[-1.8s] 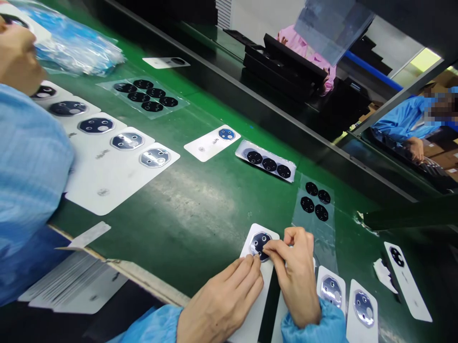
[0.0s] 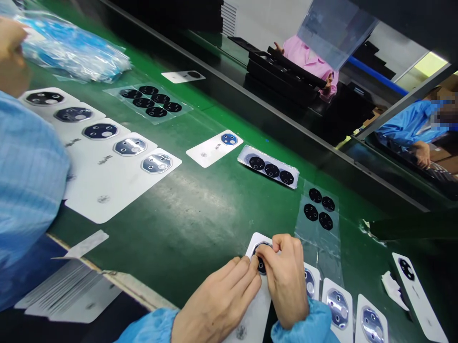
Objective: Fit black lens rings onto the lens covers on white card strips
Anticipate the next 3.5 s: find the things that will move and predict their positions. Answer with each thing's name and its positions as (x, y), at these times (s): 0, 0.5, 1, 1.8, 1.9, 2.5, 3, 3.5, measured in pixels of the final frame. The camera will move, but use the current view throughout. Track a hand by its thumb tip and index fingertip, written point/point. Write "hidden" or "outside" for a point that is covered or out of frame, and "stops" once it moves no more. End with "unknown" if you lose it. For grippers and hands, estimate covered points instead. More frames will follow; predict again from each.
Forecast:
round blue protective film: (262, 257) (262, 257) (262, 257) (262, 257) (262, 257) (262, 257) (263, 257) (345, 293)
left hand: (249, 283)/(256, 274) (248, 281)/(257, 275) (248, 281)/(258, 278) (254, 282)/(262, 275) (255, 281)/(262, 272) (251, 322)/(264, 305) (250, 322)/(263, 304) (246, 320)/(265, 308)
right hand: (271, 249)/(260, 255) (270, 246)/(260, 255) (374, 246)/(362, 245) (360, 246)/(355, 237) (318, 254)/(313, 250) (272, 241)/(270, 247) (271, 258)/(266, 263) (339, 259)/(335, 266)

